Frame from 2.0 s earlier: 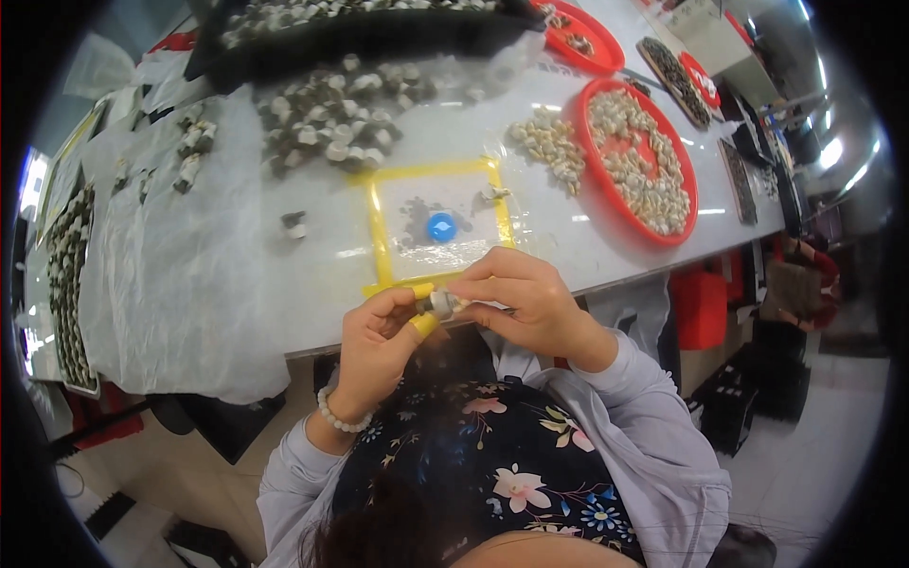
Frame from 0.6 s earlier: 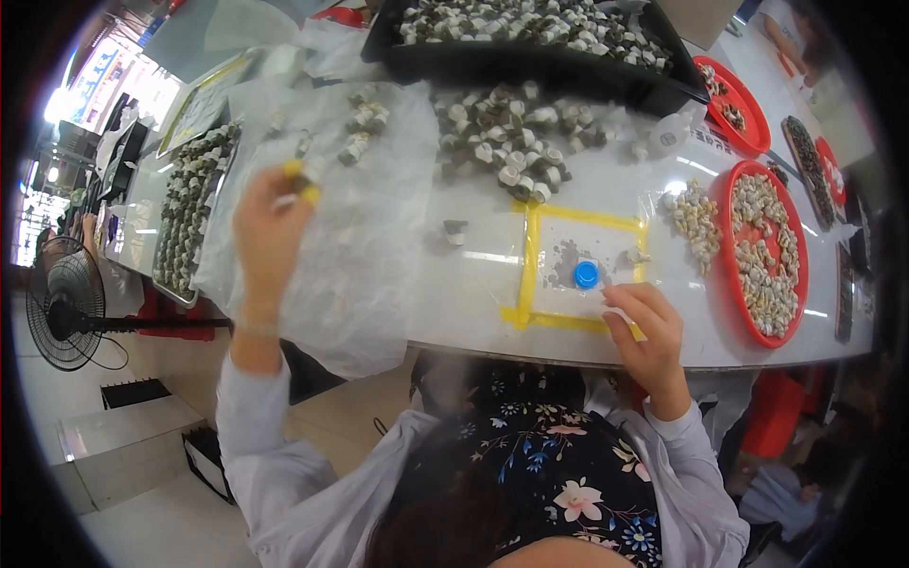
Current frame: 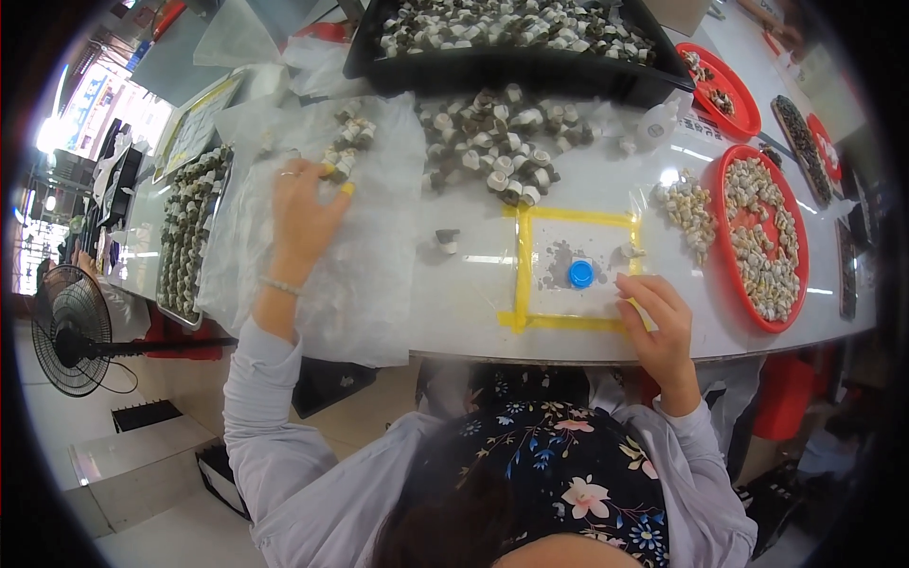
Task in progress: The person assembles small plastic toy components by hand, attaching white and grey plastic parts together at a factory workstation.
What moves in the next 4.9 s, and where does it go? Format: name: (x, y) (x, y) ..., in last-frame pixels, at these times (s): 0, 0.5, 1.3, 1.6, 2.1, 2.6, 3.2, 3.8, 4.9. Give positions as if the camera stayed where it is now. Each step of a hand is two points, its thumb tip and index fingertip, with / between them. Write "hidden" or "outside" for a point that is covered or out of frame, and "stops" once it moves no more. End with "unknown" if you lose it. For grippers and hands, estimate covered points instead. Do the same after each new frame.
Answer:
white and grey toy figurine: (342, 166) (350, 185) (542, 323) (550, 328) (552, 336) (555, 339) (558, 344) (556, 345) (534, 321)
left hand: (334, 187)/(323, 170) (352, 210)/(341, 188) (522, 334)/(524, 298) (534, 335)/(540, 309) (541, 338)/(546, 325) (543, 346)/(551, 326) (544, 357)/(546, 330) (544, 356)/(546, 336) (517, 315)/(520, 299)
right hand: (626, 304)/(624, 278) (601, 314)/(597, 286) (557, 341)/(555, 313) (561, 344)/(562, 317) (565, 348)/(563, 325) (566, 354)/(564, 327) (571, 356)/(568, 332) (569, 356)/(568, 335) (549, 338)/(541, 316)

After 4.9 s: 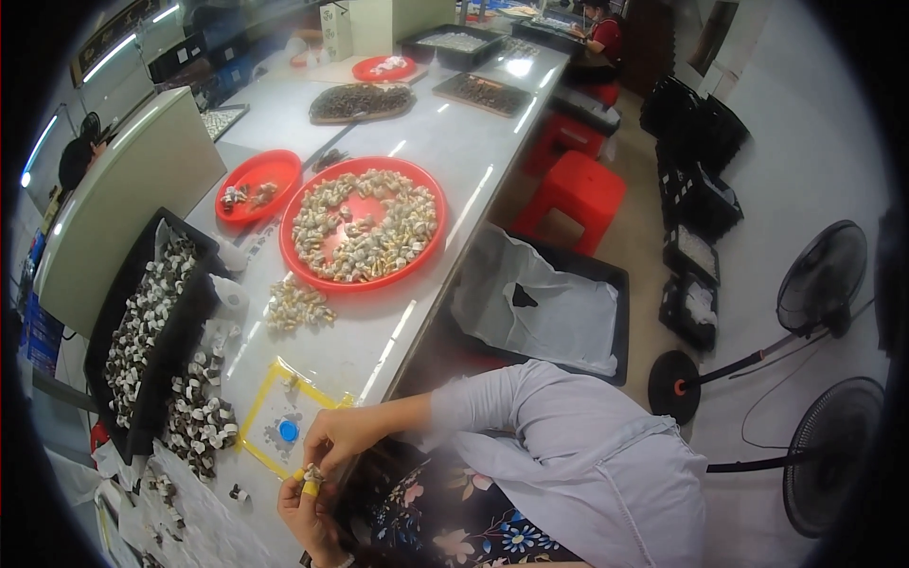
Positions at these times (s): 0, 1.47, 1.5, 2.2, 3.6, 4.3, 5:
white and grey toy figurine: (311, 476) (180, 516) (180, 514) hidden hidden hidden hidden
grey toy legs with white waist: (239, 494) (239, 494) (239, 494) (241, 491) (292, 467) (292, 460) (294, 459)
white toy torso with beige arms: (290, 382) (290, 382) (290, 382) (290, 382) (297, 410) (290, 427) (288, 437)
left hand: (309, 481)/(302, 471) (193, 531)/(180, 521) (192, 527)/(179, 517) (257, 503)/(247, 487) (293, 475)/(286, 458) (300, 473)/(290, 453) (306, 471)/(295, 457)
right hand: (328, 473)/(311, 469) (352, 388)/(342, 387) (353, 387)/(343, 386) (345, 382)/(334, 381) (310, 408)/(287, 406) (303, 423)/(280, 425) (299, 433)/(276, 431)

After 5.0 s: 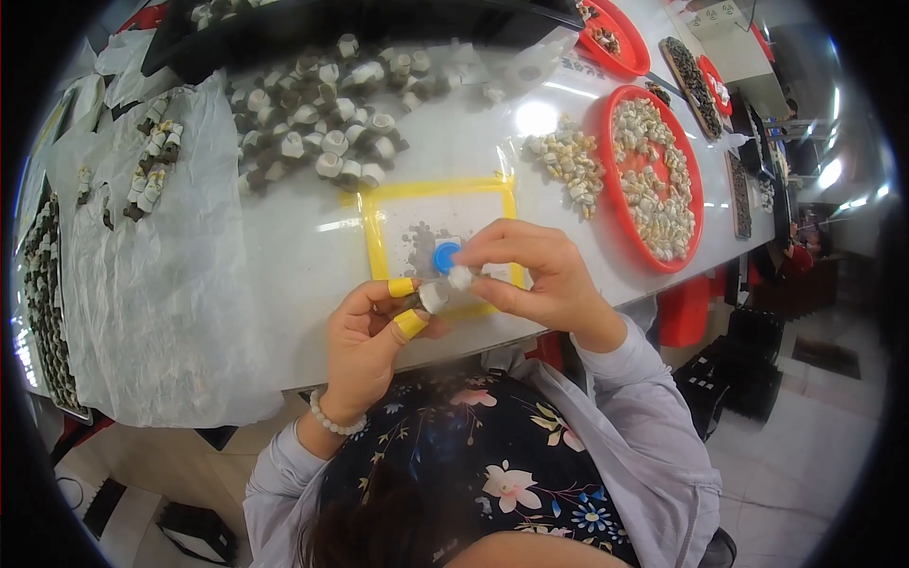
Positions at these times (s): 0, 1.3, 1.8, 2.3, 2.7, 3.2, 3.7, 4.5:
grey toy legs with white waist: (428, 297) (383, 340) (144, 255) (174, 245) (217, 256) (279, 272) stops
white toy torso with beige arms: (460, 275) (401, 321) (151, 231) (180, 227) (280, 248) stops
grey toy legs with white waist: hidden hidden hidden hidden hidden (351, 299) (401, 294) (413, 312)
white toy torso with beige arms: hidden (573, 188) (531, 211) (527, 226) (497, 252) (504, 250) (513, 260) (450, 254)
left hand: (416, 316)/(413, 285) (386, 351)/(369, 319) (151, 274)/(137, 248) (182, 254)/(165, 212) (346, 205)/(363, 169) (335, 305)/(345, 271) (393, 309)/(391, 271) (410, 337)/(398, 302)
right hand: (478, 286)/(460, 257) (575, 197)/(582, 180) (546, 225)/(538, 192) (533, 234)/(523, 213) (507, 262)/(496, 233) (506, 264)/(510, 219) (517, 273)/(511, 246) (464, 273)/(448, 248)

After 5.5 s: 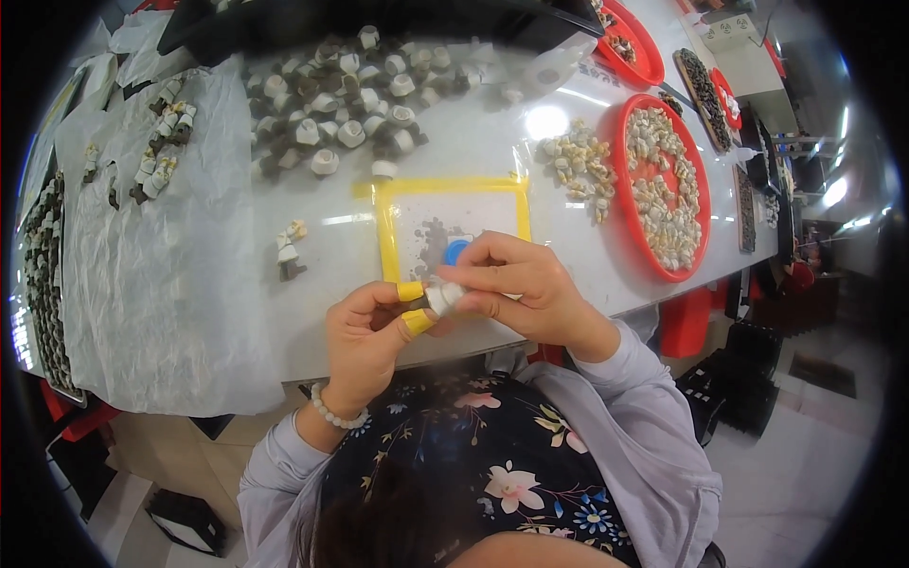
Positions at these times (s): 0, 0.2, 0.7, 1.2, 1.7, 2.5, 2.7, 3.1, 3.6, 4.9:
grey toy legs with white waist: (288, 261) (288, 261) (288, 261) (288, 261) (294, 265) (251, 288) (110, 258) (120, 222) stops
white toy torso with beige arms: (290, 236) (290, 236) (290, 236) (290, 236) (280, 247) (261, 270) (116, 233) (126, 199) stops
grey toy legs with white waist: (433, 301) (430, 301) (403, 342) (124, 151) hidden hidden hidden hidden hidden hidden
white toy torso with beige arms: (453, 293) (449, 292) (432, 327) (137, 134) hidden hidden hidden hidden hidden hidden
white toy torso with beige arms: hidden hidden hidden hidden (590, 200) (554, 212) (560, 217) (555, 220) (525, 235) (474, 255)
left hand: (423, 315)/(421, 289) (420, 314)/(422, 291) (400, 365)/(386, 326) (129, 164)/(120, 144) (295, 288)/(297, 245) (255, 309)/(244, 265) (123, 263)/(110, 239) (130, 233)/(119, 205) (323, 201)/(332, 153) (359, 303)/(381, 276)
right hand: (462, 305)/(442, 272) (461, 306)/(437, 274) (480, 302)/(458, 246) (508, 263)/(498, 214) (596, 216)/(598, 193) (561, 225)/(554, 198) (558, 226)/(562, 208) (554, 233)/(553, 209) (531, 244)/(529, 222) (482, 268)/(474, 243)

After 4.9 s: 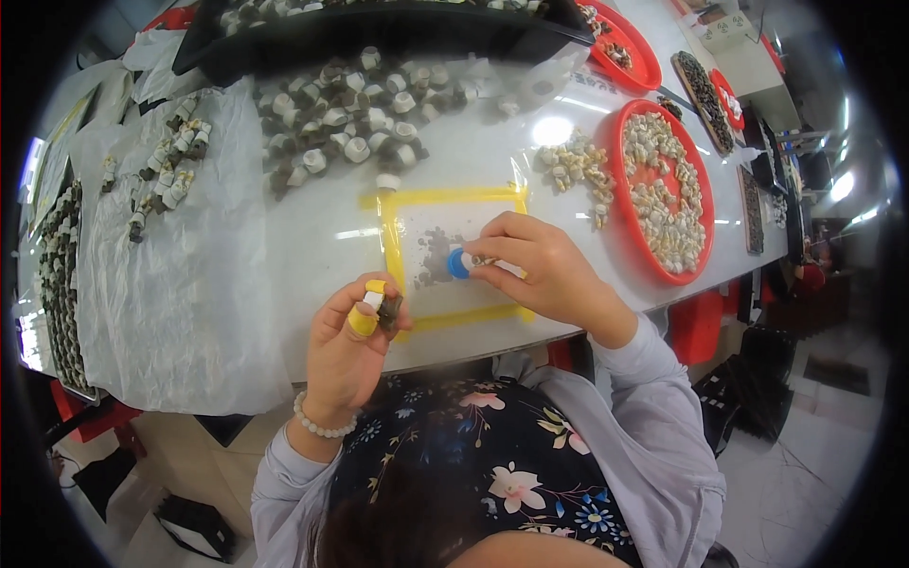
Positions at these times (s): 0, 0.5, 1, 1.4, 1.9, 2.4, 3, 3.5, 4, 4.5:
grey toy legs with white waist: (382, 305) (394, 306) (409, 306) (431, 301) (440, 310) (403, 334) (148, 260) (151, 244) stops
white toy torso with beige arms: (473, 260) (471, 259) (473, 255) (460, 289) (456, 301) (430, 321) (152, 241) (155, 225) stops
grey toy legs with white waist: hidden hidden hidden hidden hidden hidden hidden (311, 161) (345, 227) (380, 291)
white toy torso with beige arms: hidden hidden hidden hidden hidden hidden (561, 195) (504, 244) (514, 241) (510, 221)
left hand: (364, 305)/(386, 281) (372, 285)/(404, 268) (407, 304)/(418, 275) (419, 319)/(423, 286) (435, 323)/(434, 297) (399, 354)/(393, 318) (154, 265)/(135, 243) (301, 192)/(310, 154) (340, 302)/(357, 271) (358, 304)/(384, 272)
right hand: (482, 274)/(474, 249) (483, 273)/(474, 251) (484, 273)/(473, 243) (470, 305)/(458, 276) (472, 313)/(453, 290) (536, 212)/(538, 194) (560, 205)/(563, 184) (510, 252)/(503, 228) (519, 255)/(519, 232) (511, 237)/(513, 217)

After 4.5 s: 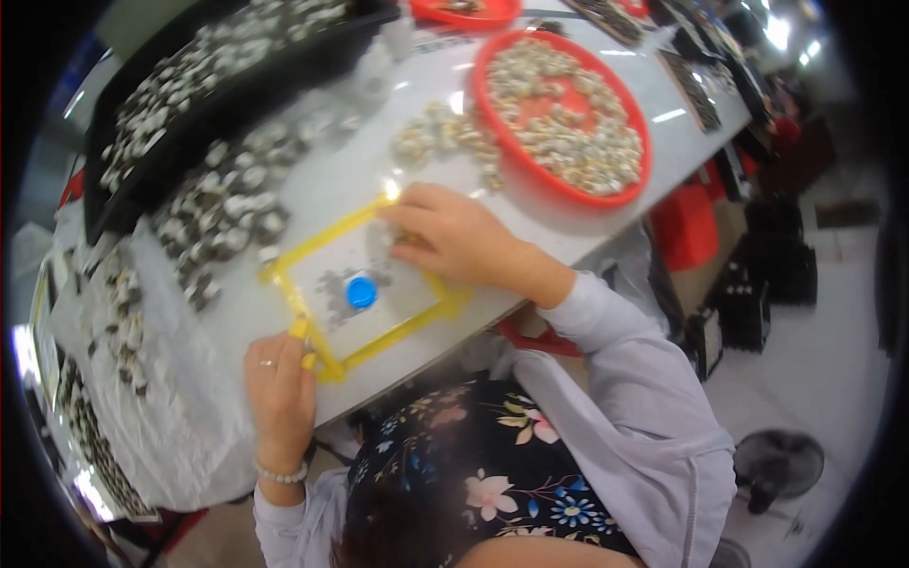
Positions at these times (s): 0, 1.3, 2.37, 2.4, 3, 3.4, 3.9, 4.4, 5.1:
grey toy legs with white waist: (308, 349) (309, 344) (335, 340) (335, 339) (337, 344) (265, 421) (147, 393) stops
white toy torso with beige arms: (392, 231) (357, 287) (343, 329) (342, 329) (342, 334) (268, 397) (144, 375) stops
grey toy legs with white waist: hidden (208, 290) (208, 290) (208, 290) (208, 290) (208, 290) (208, 290) (204, 286) (298, 334)
white toy torso with beige arms: hidden hidden hidden hidden hidden (481, 163) (417, 208) (395, 259) (404, 277)
left hand: (298, 366)/(301, 333) (308, 361)/(301, 333) (325, 349)/(329, 330) (324, 350)/(328, 330) (334, 350)/(336, 338) (271, 435)/(245, 413) (158, 404)/(140, 389) (230, 319)/(212, 284) (298, 362)/(286, 340)
right hand: (401, 246)/(393, 227) (382, 293)/(359, 289) (367, 334)/(335, 314) (366, 336)/(334, 317) (363, 338)/(333, 321) (496, 173)/(492, 156) (434, 212)/(424, 195) (412, 259)/(393, 244) (421, 280)/(397, 268)

